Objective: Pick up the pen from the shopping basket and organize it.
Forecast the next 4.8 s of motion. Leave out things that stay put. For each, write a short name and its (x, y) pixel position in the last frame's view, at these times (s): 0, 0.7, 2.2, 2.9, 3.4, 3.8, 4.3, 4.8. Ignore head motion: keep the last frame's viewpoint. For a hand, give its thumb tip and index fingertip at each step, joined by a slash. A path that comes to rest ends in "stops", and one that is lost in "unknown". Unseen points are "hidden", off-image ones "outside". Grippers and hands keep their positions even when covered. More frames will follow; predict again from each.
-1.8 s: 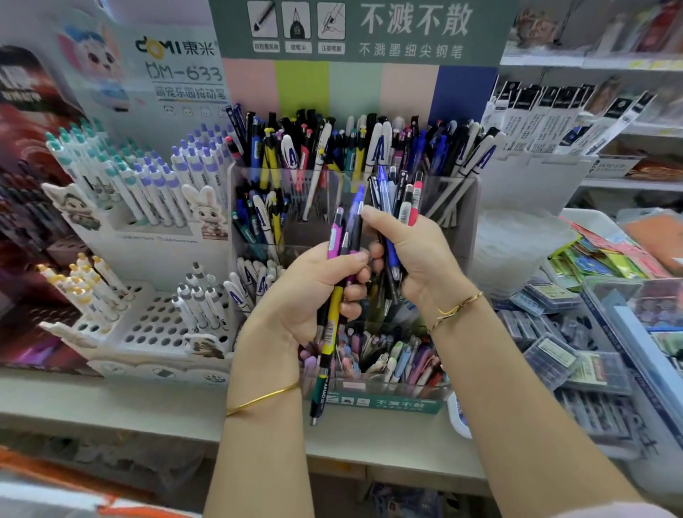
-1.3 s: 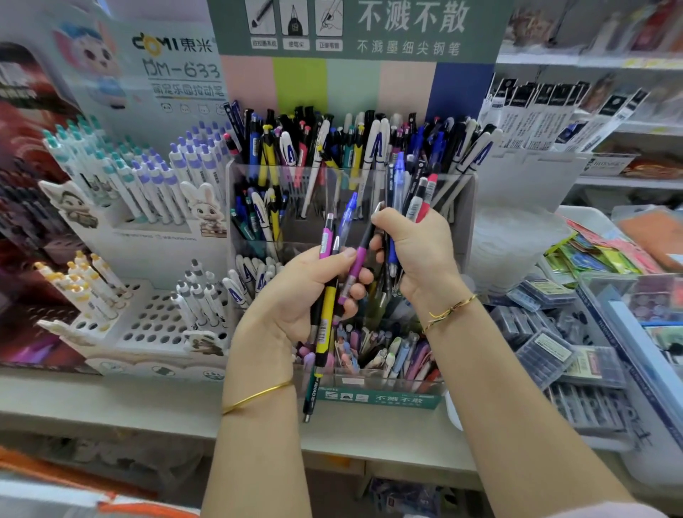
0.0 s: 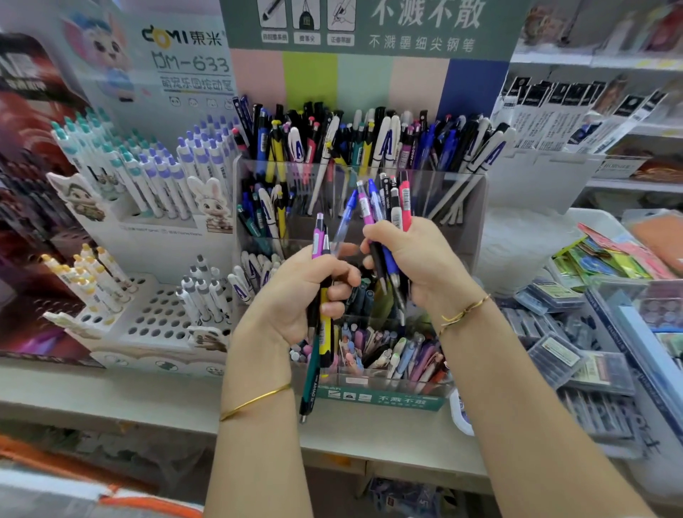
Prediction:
bunch of assorted pens: (388, 240) (417, 231) (427, 238) (413, 217) (417, 241) (408, 239) (425, 217) (431, 227)
small bunch of colorful pens: (321, 304) (329, 312) (331, 245) (337, 248) (327, 250) (321, 252) (337, 252) (380, 231)
yellow and black pen: (326, 320) (336, 323) hidden (344, 297) (354, 261) (353, 233) (381, 202) (402, 226)
magenta and black pen: (317, 251) (331, 254) (334, 228) (332, 229) (313, 244) (317, 249) (336, 249) (381, 215)
left hand: (348, 269)/(360, 253) (361, 275)/(368, 263) (351, 238)/(364, 223) (366, 230)/(376, 226) (336, 219)/(339, 210) (326, 212)/(338, 211) (339, 209)/(371, 224) (397, 202)/(411, 220)
right hand: (364, 230)/(365, 245) (388, 210)/(395, 211) (391, 237)/(394, 247) (371, 219)/(391, 211) (385, 221)/(392, 223) (370, 240)/(368, 228) (387, 205)/(388, 193) (400, 207)/(403, 205)

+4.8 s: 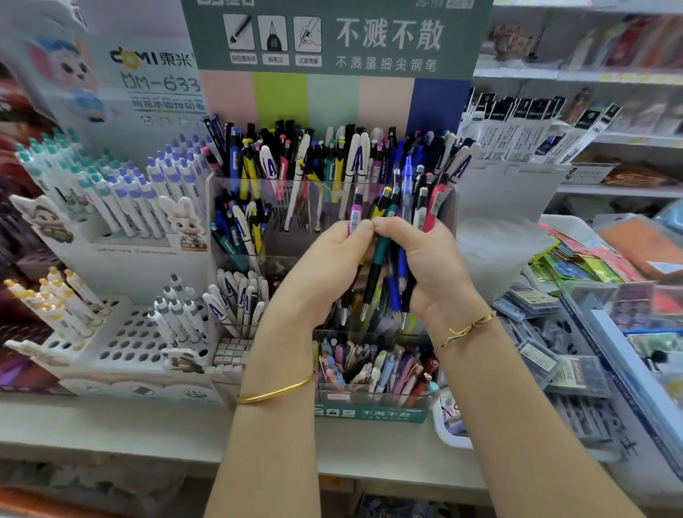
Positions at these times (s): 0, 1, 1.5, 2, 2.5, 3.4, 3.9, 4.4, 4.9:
bunch of assorted pens: (401, 240) (376, 249) (337, 253) (231, 251) (189, 257) (187, 250) (202, 243) (190, 245) (208, 248)
red and black pen: hidden hidden hidden hidden (211, 229) (211, 245) (233, 238) (247, 236) hidden
black pen: hidden hidden hidden hidden hidden hidden hidden (213, 257) (234, 257)
white pen with black grip: hidden hidden hidden hidden hidden (209, 270) (225, 270) (214, 274) (228, 284)
left hand: (368, 217)/(383, 234) (344, 233)/(383, 240) (316, 230)/(366, 249) (235, 224)/(248, 239) (191, 232)/(192, 242) (191, 225)/(190, 239) (217, 224)/(211, 224) (202, 230)/(196, 232) (232, 237)/(219, 223)
right hand: (371, 222)/(373, 220) (345, 231)/(358, 262) (339, 242)/(347, 260) (238, 224)/(242, 247) (199, 227)/(191, 236) (225, 229)/(241, 217) (214, 199)/(220, 211) (232, 218)/(251, 215) (220, 212)/(229, 232)

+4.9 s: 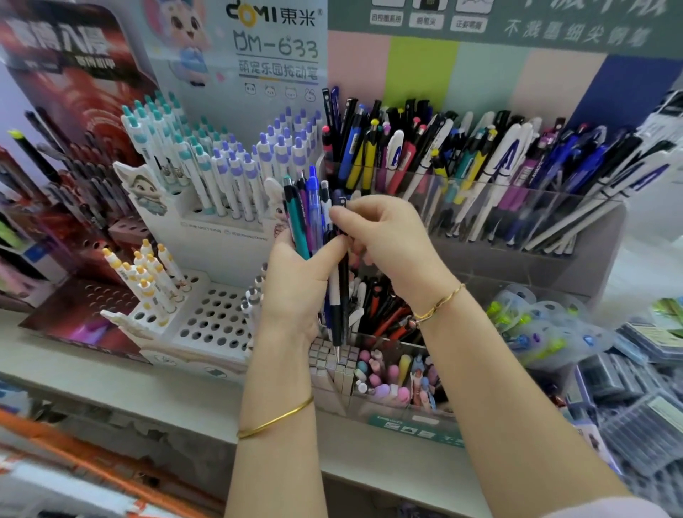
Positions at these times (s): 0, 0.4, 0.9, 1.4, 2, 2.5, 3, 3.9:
bunch of assorted pens: (316, 244) (291, 240) (296, 238) (329, 236) (298, 241) (305, 235) (339, 225) (302, 229)
black pen: (341, 256) (370, 192) (345, 225) hidden hidden hidden hidden hidden
white pen with black grip: hidden hidden (307, 222) (383, 216) (357, 217) hidden hidden hidden
white pen with black grip: (334, 286) (314, 283) (319, 281) (351, 282) (326, 277) (336, 270) (385, 249) (350, 221)
blue pen: hidden hidden hidden hidden hidden hidden (361, 253) (325, 256)
left hand: (345, 233)/(330, 215) (316, 229)/(297, 223) (321, 227)/(303, 216) (360, 228)/(344, 216) (319, 223)/(303, 215) (335, 216)/(316, 209) (365, 214)/(365, 208) (324, 222)/(310, 209)
right hand: (335, 204)/(337, 227) (390, 155)/(379, 160) (347, 201)/(355, 195) (396, 174)/(392, 181) (361, 193)/(367, 178) (347, 221)/(361, 216) (397, 188)/(385, 205) (356, 199)/(359, 186)

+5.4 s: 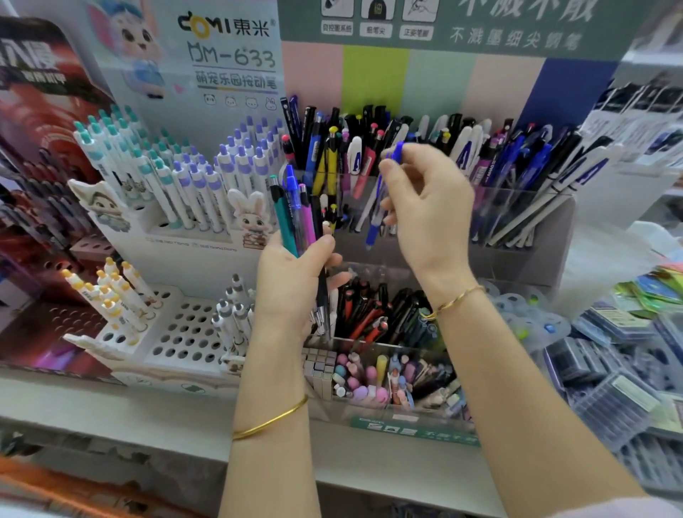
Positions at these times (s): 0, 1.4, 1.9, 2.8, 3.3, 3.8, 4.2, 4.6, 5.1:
bunch of assorted pens: (300, 233) (315, 228) (311, 227) (325, 230) (318, 226) (341, 226) (308, 220) (302, 219) (348, 223)
yellow and black pen: hidden hidden hidden (372, 238) (385, 238) (378, 253) (378, 253) hidden hidden
magenta and black pen: (309, 226) (326, 228) (323, 227) (340, 234) (331, 230) (358, 229) (409, 202) (387, 234) (383, 255)
translucent blue pen: hidden hidden hidden (332, 220) (323, 216) (345, 215) (314, 209) (309, 208) (363, 212)
left hand: (328, 236)/(324, 226) (342, 236)/(342, 230) (339, 234)/(325, 225) (358, 244)/(357, 238) (343, 240)/(344, 232) (363, 237)/(361, 227) (328, 225)/(337, 225) (321, 225)/(332, 221) (363, 235)/(375, 237)
right hand: (387, 159)/(380, 167) (385, 187)/(387, 184) (369, 206)/(382, 196) (391, 185)/(385, 202) (388, 194)/(399, 198) (380, 195)/(373, 203) (436, 162)/(435, 166) (392, 199)/(400, 173) (379, 189)/(375, 182)

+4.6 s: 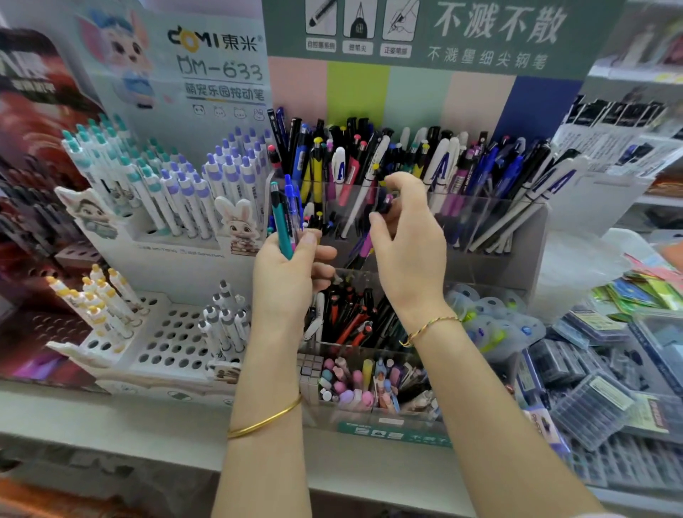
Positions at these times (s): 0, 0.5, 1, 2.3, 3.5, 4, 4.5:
bunch of assorted pens: (288, 226) (333, 230) (280, 225) (301, 228) (354, 250) (354, 250) hidden
magenta and black pen: (369, 240) (366, 261) (366, 261) (366, 261) hidden hidden hidden
translucent blue pen: (295, 216) (346, 220) (359, 226) hidden hidden hidden hidden
left hand: (307, 232)/(317, 228) (347, 241)/(359, 243) (300, 226)/(313, 221) (311, 232)/(310, 231) (301, 260)/(313, 232) (159, 497)/(166, 471) outside
right hand: (375, 207)/(383, 182) (362, 197)/(358, 191) (363, 196)/(369, 187) (352, 204)/(357, 195) (389, 222)/(372, 207) (160, 466)/(143, 472) outside

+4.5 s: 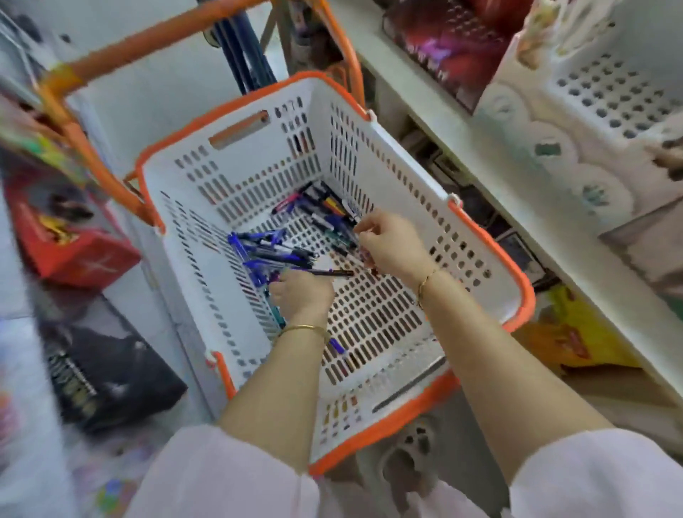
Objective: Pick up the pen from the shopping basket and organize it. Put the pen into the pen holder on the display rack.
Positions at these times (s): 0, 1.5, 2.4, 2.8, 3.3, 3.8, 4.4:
handful of blue, white and pink pens: (286, 299) (305, 300) (340, 275) (552, 124) outside outside outside
blue capped pen: hidden (332, 312) (372, 301) (625, 197) outside outside outside
left hand: (314, 281)/(286, 280) (312, 285)/(282, 303) (342, 260)/(340, 263) (600, 93)/(596, 91) outside outside outside
right hand: (369, 232)/(355, 232) (362, 248)/(352, 247) (381, 220)/(369, 219) outside/(657, 157) outside outside outside

